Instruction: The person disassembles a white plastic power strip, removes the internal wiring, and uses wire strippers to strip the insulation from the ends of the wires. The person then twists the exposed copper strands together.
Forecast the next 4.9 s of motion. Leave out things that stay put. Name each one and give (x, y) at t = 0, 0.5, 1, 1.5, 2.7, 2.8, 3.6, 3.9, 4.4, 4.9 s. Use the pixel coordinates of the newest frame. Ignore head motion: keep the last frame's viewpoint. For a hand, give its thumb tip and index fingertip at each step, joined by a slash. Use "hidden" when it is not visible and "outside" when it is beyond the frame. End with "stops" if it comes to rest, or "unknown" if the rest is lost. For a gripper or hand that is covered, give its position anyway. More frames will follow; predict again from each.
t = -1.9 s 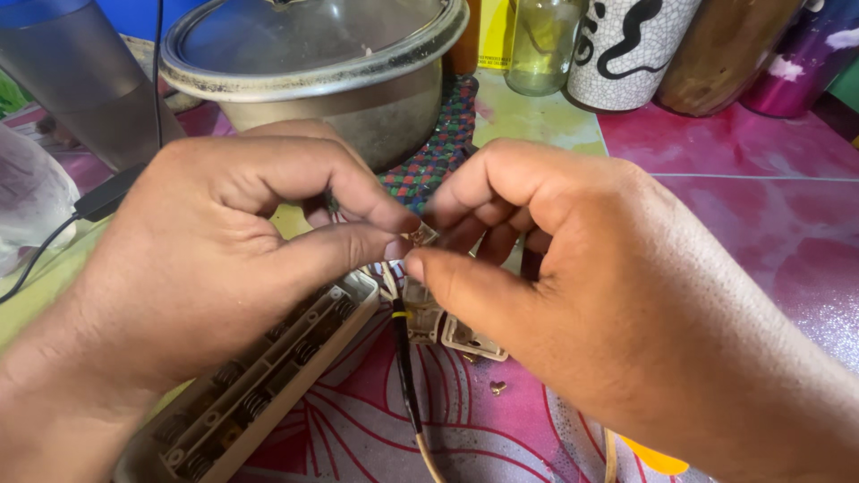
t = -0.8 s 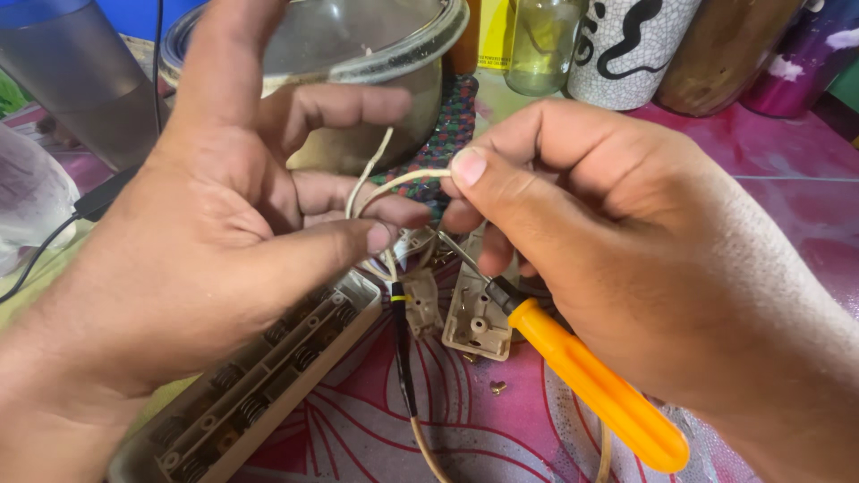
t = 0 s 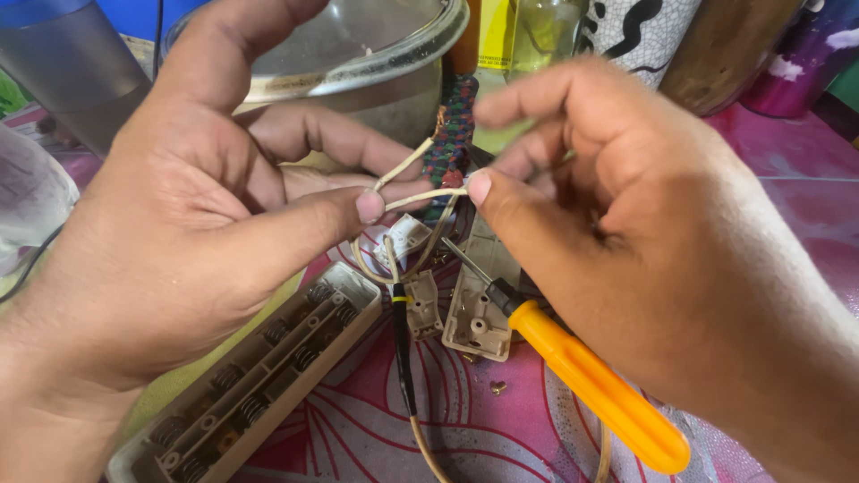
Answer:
cream two-core electrical wire: (383, 279) (384, 279) (401, 239) (392, 260) (384, 277) (384, 277) (382, 280) (381, 276) (382, 270) (380, 261)
black and white wire stripper pliers: hidden hidden (571, 266) (571, 266) (571, 266) (571, 266) (542, 154) (512, 204) (518, 130) (490, 156)
orange-handled screwdriver: (577, 368) (577, 368) (577, 368) (577, 368) (577, 368) (577, 368) (577, 368) (558, 396) (575, 392) (511, 291)
left hand: (371, 205)/outside (362, 212)/(351, 22) (382, 247)/(406, 90) (341, 195)/(382, 139) (373, 214)/(378, 211) (375, 216)/(379, 213) (376, 212)/(382, 219) (367, 195)/(370, 206) (366, 187)/(367, 183) (333, 161)/(344, 169)
right hand: (483, 193)/(476, 137) (454, 199)/(443, 158) (501, 124)/(483, 115) (479, 187)/(447, 187) (535, 152)/(531, 157) (523, 190)/(531, 184) (522, 169)/(568, 149) (529, 131)/(499, 195) (495, 196)/(459, 101) (495, 236)/(520, 194)

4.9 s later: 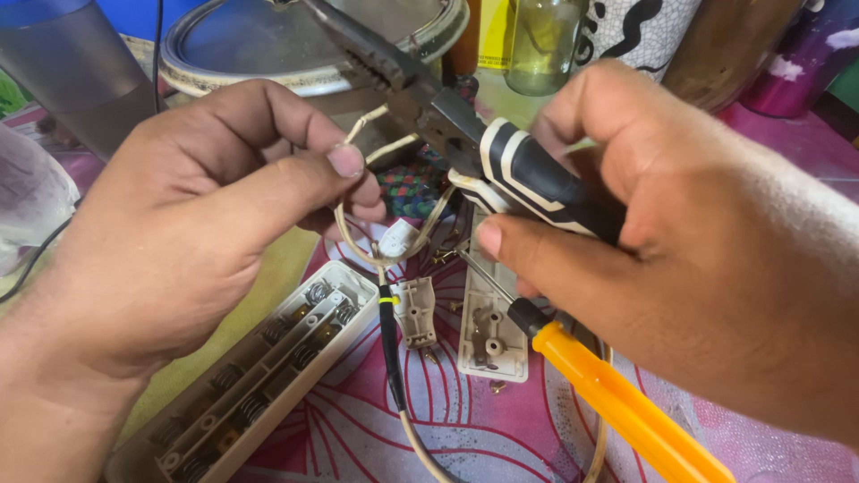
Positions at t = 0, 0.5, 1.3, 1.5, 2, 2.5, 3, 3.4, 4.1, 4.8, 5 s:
cream two-core electrical wire: (380, 263) (379, 265) (377, 249) (377, 250) (376, 261) (385, 271) (384, 288) stops
black and white wire stripper pliers: (490, 158) (457, 155) (500, 179) (486, 207) (487, 189) (475, 179) (475, 184) (472, 184) (467, 200) (492, 185) (498, 180)
left hand: (333, 164)/(345, 172) (348, 170)/(354, 177) (324, 146)/(327, 147) (312, 153)/(321, 141) (326, 155)/(320, 148) (361, 172)/(360, 171) (367, 179)/(376, 181) (367, 183)/(375, 184) (373, 187)/(377, 197) (373, 195)/(382, 204) (392, 217)/(396, 209)
right hand: (495, 238)/(520, 196) (489, 246)/(553, 223) (491, 230)/(551, 228) (515, 264)/(574, 281) (508, 243)/(557, 260) (503, 248)/(560, 266) (501, 245)/(548, 258) (495, 246)/(559, 265) (479, 254)/(551, 254) (489, 246)/(557, 260) (489, 246)/(570, 260)

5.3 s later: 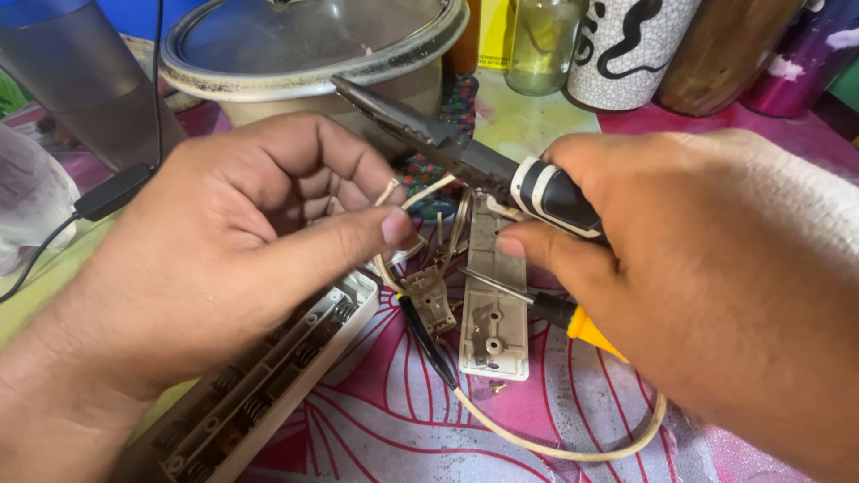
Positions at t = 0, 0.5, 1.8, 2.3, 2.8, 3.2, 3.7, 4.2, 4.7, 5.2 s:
cream two-core electrical wire: (395, 287) (386, 281) (394, 260) (394, 262) (396, 270) (396, 281) (396, 290) stops
black and white wire stripper pliers: (503, 176) (536, 151) (498, 188) (498, 179) (493, 179) (494, 179) (499, 185) (500, 185) (499, 184) (500, 177)
left hand: (394, 232)/(389, 217) (351, 193)/(350, 172) (369, 170)/(344, 104) (363, 171)/(346, 149) (364, 165)/(378, 164) (376, 174)/(383, 169) (383, 193)/(383, 185) (385, 192)/(389, 172) (386, 195)/(389, 170) (390, 190)/(394, 158)
right hand: (504, 236)/(575, 254) (538, 220)/(593, 236) (507, 247)/(581, 269) (507, 242)/(577, 270) (506, 249)/(581, 274) (506, 250)/(575, 275) (511, 250)/(576, 277) (515, 258)/(581, 275) (514, 261)/(566, 282) (520, 261)/(551, 256)

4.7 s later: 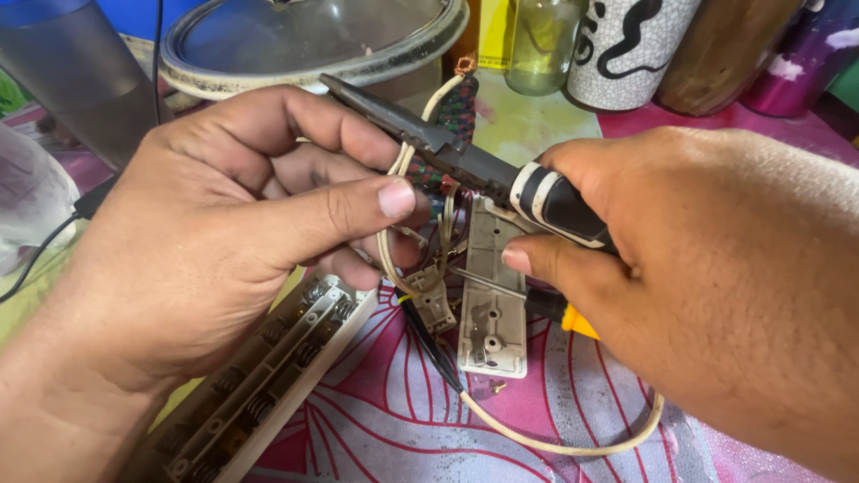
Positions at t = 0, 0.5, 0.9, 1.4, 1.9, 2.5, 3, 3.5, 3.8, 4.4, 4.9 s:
cream two-core electrical wire: (399, 287) (399, 289) (399, 288) (399, 289) (399, 280) (398, 281) (398, 281) (398, 280) (398, 278) (405, 262) (430, 272)
black and white wire stripper pliers: (499, 181) (500, 175) (500, 184) (500, 184) (500, 182) (499, 181) (494, 183) (537, 164) (526, 178) (456, 189) (477, 172)
orange-handled screwdriver: (576, 321) (576, 321) (576, 321) (576, 321) (576, 321) (576, 321) (576, 321) (576, 321) (576, 321) (604, 404) (577, 414)
left hand: (385, 192)/(389, 167) (389, 187)/(393, 155) (392, 195)/(402, 172) (389, 196)/(386, 183) (378, 192)/(322, 161) (377, 195)/(313, 163) (377, 197)/(323, 167) (389, 203)/(390, 175) (385, 204)/(391, 192) (388, 205)/(394, 216) (392, 222)/(420, 217)
right hand: (514, 259)/(566, 280) (520, 259)/(551, 254) (515, 257)/(565, 266) (517, 251)/(577, 268) (511, 244)/(573, 266) (499, 242)/(575, 250) (496, 243)/(576, 251) (533, 231)/(579, 250) (527, 247)/(583, 273) (460, 281)/(523, 281) (435, 250)/(479, 262)

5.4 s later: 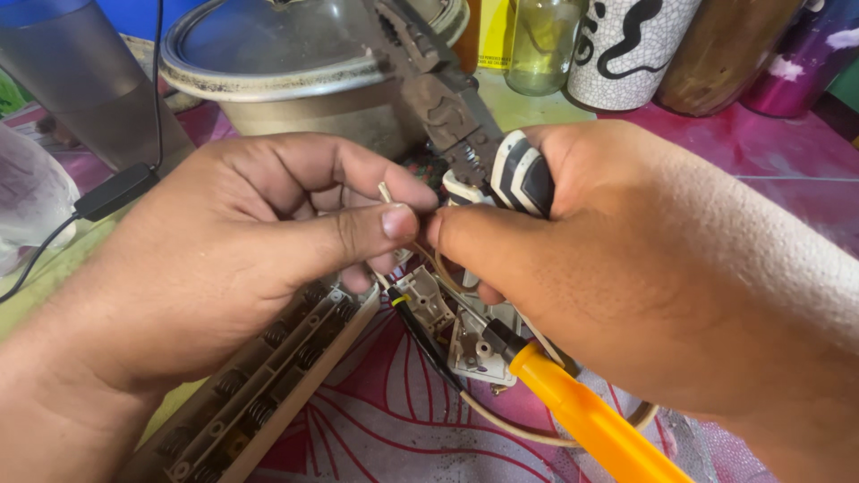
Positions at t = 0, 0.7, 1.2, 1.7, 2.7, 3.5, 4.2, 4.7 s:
cream two-core electrical wire: (429, 266) (415, 253) (444, 281) (436, 285) (443, 290) (416, 275) (410, 279) (407, 278)
black and white wire stripper pliers: (486, 161) (522, 160) (508, 163) (505, 159) (502, 159) (456, 183) (507, 179) (524, 175)
left hand: (395, 222)/(411, 207) (344, 199)/(367, 187) (391, 203)/(405, 167) (411, 245)/(431, 200) (409, 265)/(427, 177) (386, 246)/(414, 219) (383, 228)/(403, 221) (377, 214)/(391, 216)
right hand: (460, 246)/(510, 261) (486, 237)/(514, 258) (485, 241)/(522, 266) (444, 215)/(490, 252) (466, 237)/(487, 233) (482, 279)/(524, 269) (530, 256)/(548, 255) (548, 254)/(583, 259)

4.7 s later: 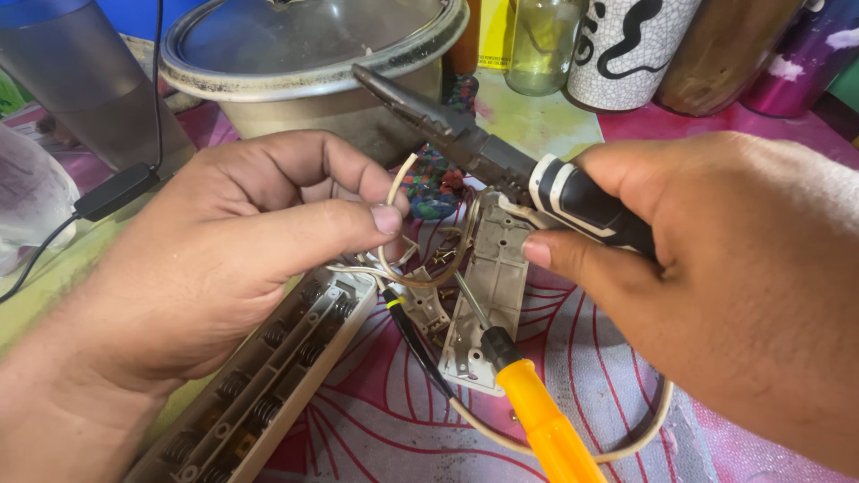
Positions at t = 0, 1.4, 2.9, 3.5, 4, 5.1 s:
cream two-core electrical wire: (407, 282) (418, 296) (423, 294) stops
black and white wire stripper pliers: (523, 177) (502, 164) (458, 188) (452, 189) stops
left hand: (376, 217)/(390, 219) (406, 251)/(425, 236) (402, 239)/(434, 227) (419, 240)/(434, 239) stops
right hand: (548, 257)/(583, 262) (520, 259)/(538, 251) (482, 248)/(539, 210) (483, 255)/(535, 208) (494, 265)/(552, 220) (491, 252)/(533, 235)

